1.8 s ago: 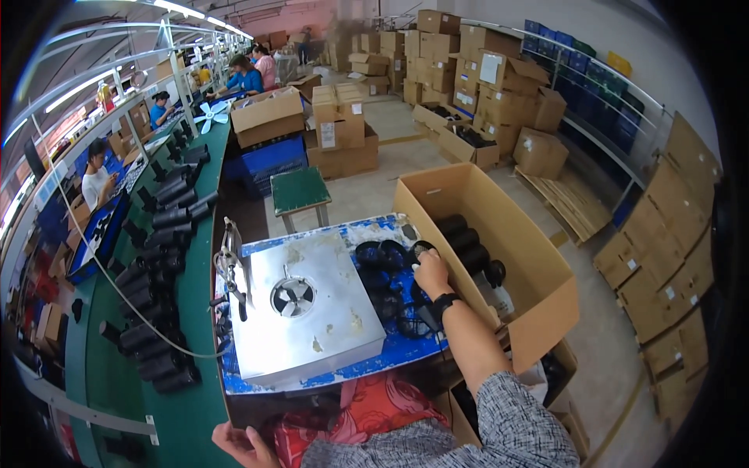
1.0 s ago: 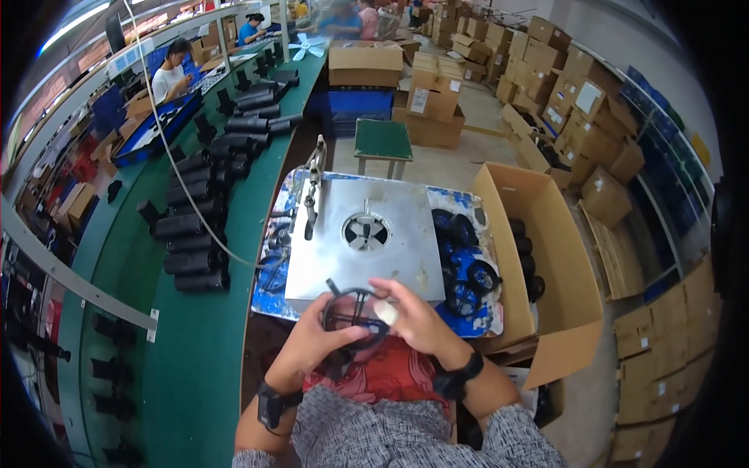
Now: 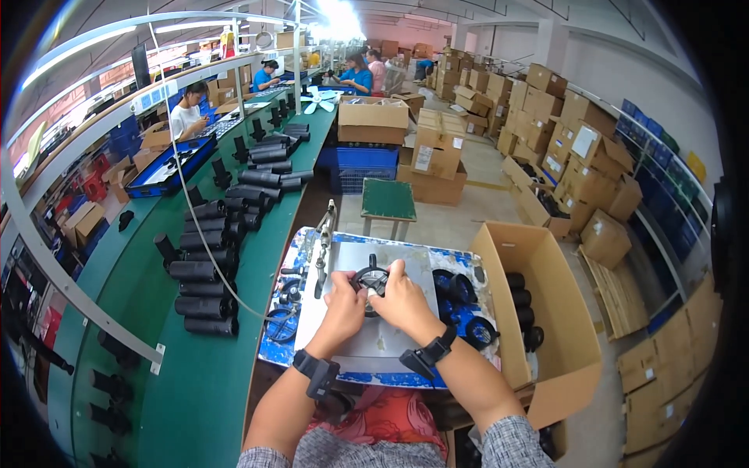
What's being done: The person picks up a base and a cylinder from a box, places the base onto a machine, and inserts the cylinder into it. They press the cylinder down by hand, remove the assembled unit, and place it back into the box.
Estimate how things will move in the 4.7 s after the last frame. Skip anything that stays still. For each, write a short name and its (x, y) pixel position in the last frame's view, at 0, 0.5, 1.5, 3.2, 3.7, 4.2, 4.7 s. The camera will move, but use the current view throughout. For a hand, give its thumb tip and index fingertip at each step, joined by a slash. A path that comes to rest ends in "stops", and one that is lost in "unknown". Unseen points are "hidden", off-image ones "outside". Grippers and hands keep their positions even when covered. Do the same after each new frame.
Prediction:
black plastic cylinder: hidden hidden hidden (98, 463) (98, 463) (95, 450) (344, 337)
left hand: (363, 291)/(350, 275) (363, 288)/(353, 274) (277, 259)/(286, 265) (188, 391)/(187, 384) (92, 441)/(76, 430) (98, 446)/(80, 443) (341, 365)/(313, 333)
right hand: (376, 295)/(392, 271) (385, 291)/(391, 271) (370, 312)/(382, 270) (409, 281)/(413, 267) (428, 323)/(429, 317) (425, 323)/(427, 317) (338, 358)/(349, 317)

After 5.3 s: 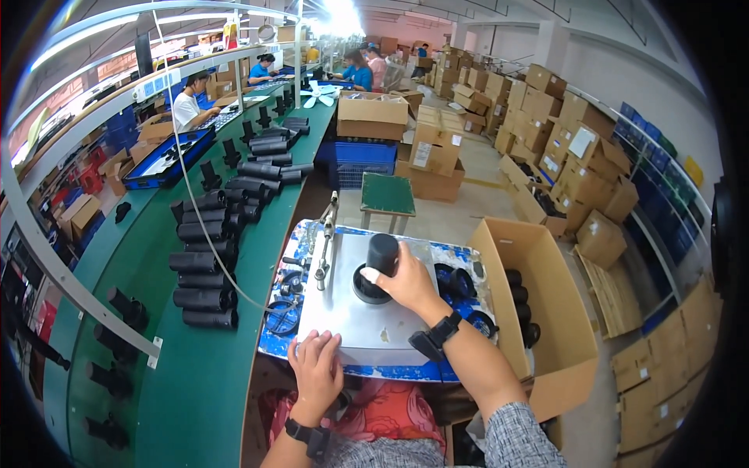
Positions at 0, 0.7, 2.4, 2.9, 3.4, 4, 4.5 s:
black plastic cylinder: (380, 261) (383, 262) hidden hidden hidden (101, 424) (101, 424)
black round spoked base: (480, 324) (480, 324) (480, 324) (477, 323) (460, 318) (366, 368) (366, 301)
left hand: (335, 360)/(338, 339) (288, 283)/(292, 269) unknown
right hand: (369, 272)/(392, 247) (371, 279)/(387, 251) (482, 346)/(481, 336) (483, 333)/(481, 329) (470, 349)/(471, 343) (388, 364)/(386, 336) (383, 299)/(380, 274)

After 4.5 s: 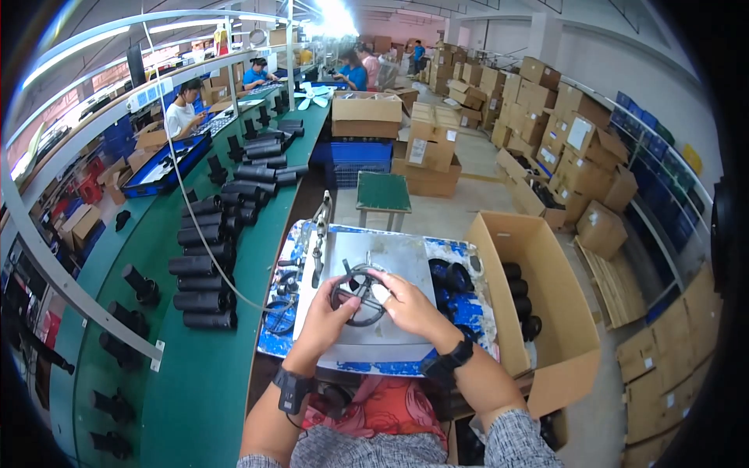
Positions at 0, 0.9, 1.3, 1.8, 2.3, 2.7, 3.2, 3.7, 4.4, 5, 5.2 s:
black round spoked base: (359, 297) (369, 271) (369, 278) (370, 278) (367, 279) (364, 280) (365, 278) (361, 277) (368, 279) stops
left hand: (359, 300)/(351, 279) (362, 274)/(351, 258) (358, 275)/(349, 263) (308, 278)/(302, 269) (281, 258)/(284, 266) (278, 251)/(280, 256) (370, 296)/(367, 284) (371, 297)/(374, 286) (259, 302)/(268, 285) (195, 275)/(200, 253) (191, 283)/(194, 262)
right hand: (376, 294)/(372, 270) (376, 277)/(388, 255) (382, 283)/(384, 255) (370, 301)/(383, 263) (370, 303)/(382, 261) (368, 304)/(376, 259) (372, 280)/(378, 266) (377, 275)/(378, 262) (399, 277)/(403, 262) (398, 332)/(400, 325) (391, 338)/(392, 328)

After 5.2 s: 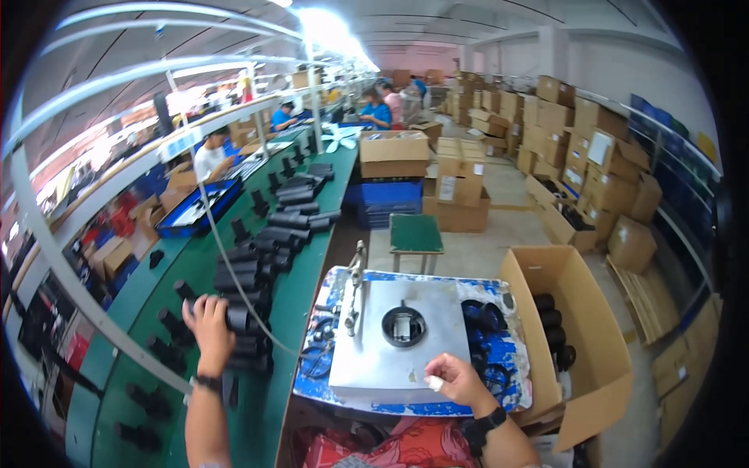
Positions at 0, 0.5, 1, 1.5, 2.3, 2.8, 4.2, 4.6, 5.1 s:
black round spoked base: (404, 326) (404, 326) (404, 326) (404, 326) (404, 326) (398, 328) hidden hidden (165, 433)
black plastic cylinder: (228, 317) (408, 345) (417, 295) (404, 305) (406, 308) (402, 310) hidden hidden (149, 427)
black round spoked base: (491, 317) (491, 317) (491, 317) (491, 317) (491, 317) (491, 317) (491, 317) (498, 313) (387, 411)
left hand: (231, 326)/(234, 307) (352, 393)/(354, 370) (367, 408)/(369, 382) unknown
right hand: (427, 382)/(427, 372) (401, 369)/(396, 341) (405, 296)/(419, 277) (396, 320)/(412, 293) (398, 323)/(414, 297) (398, 324)/(412, 301) (514, 341)/(515, 334) (496, 332)/(493, 328) (393, 434)/(390, 427)

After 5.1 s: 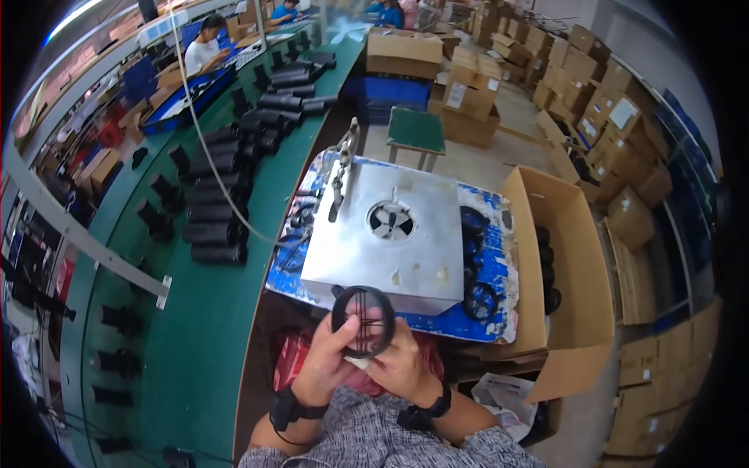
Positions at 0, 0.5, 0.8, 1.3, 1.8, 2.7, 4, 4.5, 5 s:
black round spoked base: (363, 321) (346, 318) (356, 294) (390, 230) (395, 213) (392, 220) (397, 220) (401, 214) (390, 221)
left hand: (352, 314)/(370, 302) (350, 321)/(346, 297) (355, 295)/(350, 273) (381, 231)/(368, 215) (387, 216)/(375, 200) (289, 183)/(296, 193) (402, 242)/(398, 232) (392, 254)/(393, 231) (102, 365)/(86, 355)
right hand: (366, 350)/(363, 341) (369, 319)/(364, 292) (380, 294)/(377, 269) (395, 237)/(417, 208) (405, 220)/(419, 200) (392, 241)/(407, 200) (413, 219)/(414, 207) (417, 213)/(423, 194) (444, 271)/(449, 265)

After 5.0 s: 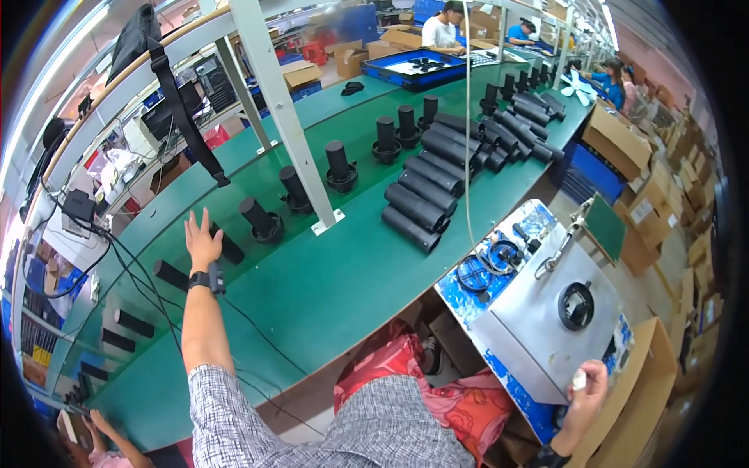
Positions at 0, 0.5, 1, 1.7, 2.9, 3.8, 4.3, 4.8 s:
black round spoked base: (575, 307) (575, 307) (575, 307) (575, 307) (668, 272) (251, 228) (302, 248) (302, 248)
black plastic cylinder: (226, 245) (389, 296) (626, 300) (604, 296) (705, 291) (237, 211) (291, 232) (291, 232)
black round spoked base: hidden (565, 411) (565, 411) (565, 411) (565, 411) (565, 411) (563, 417) (526, 412)
left hand: (220, 232)/(210, 213) (396, 302)/(378, 259) (506, 350)/(524, 319) (496, 349)/(524, 325) (513, 271)/(527, 252) (239, 203)/(225, 194) (372, 312)/(366, 296) (534, 407)/(540, 408)
right hand: (582, 374)/(588, 372) (487, 384)/(509, 355) (594, 300)/(613, 286) (582, 296)/(612, 286) (656, 290)/(682, 269) (558, 420)/(562, 414) (556, 436)/(558, 432) (514, 433)/(528, 429)

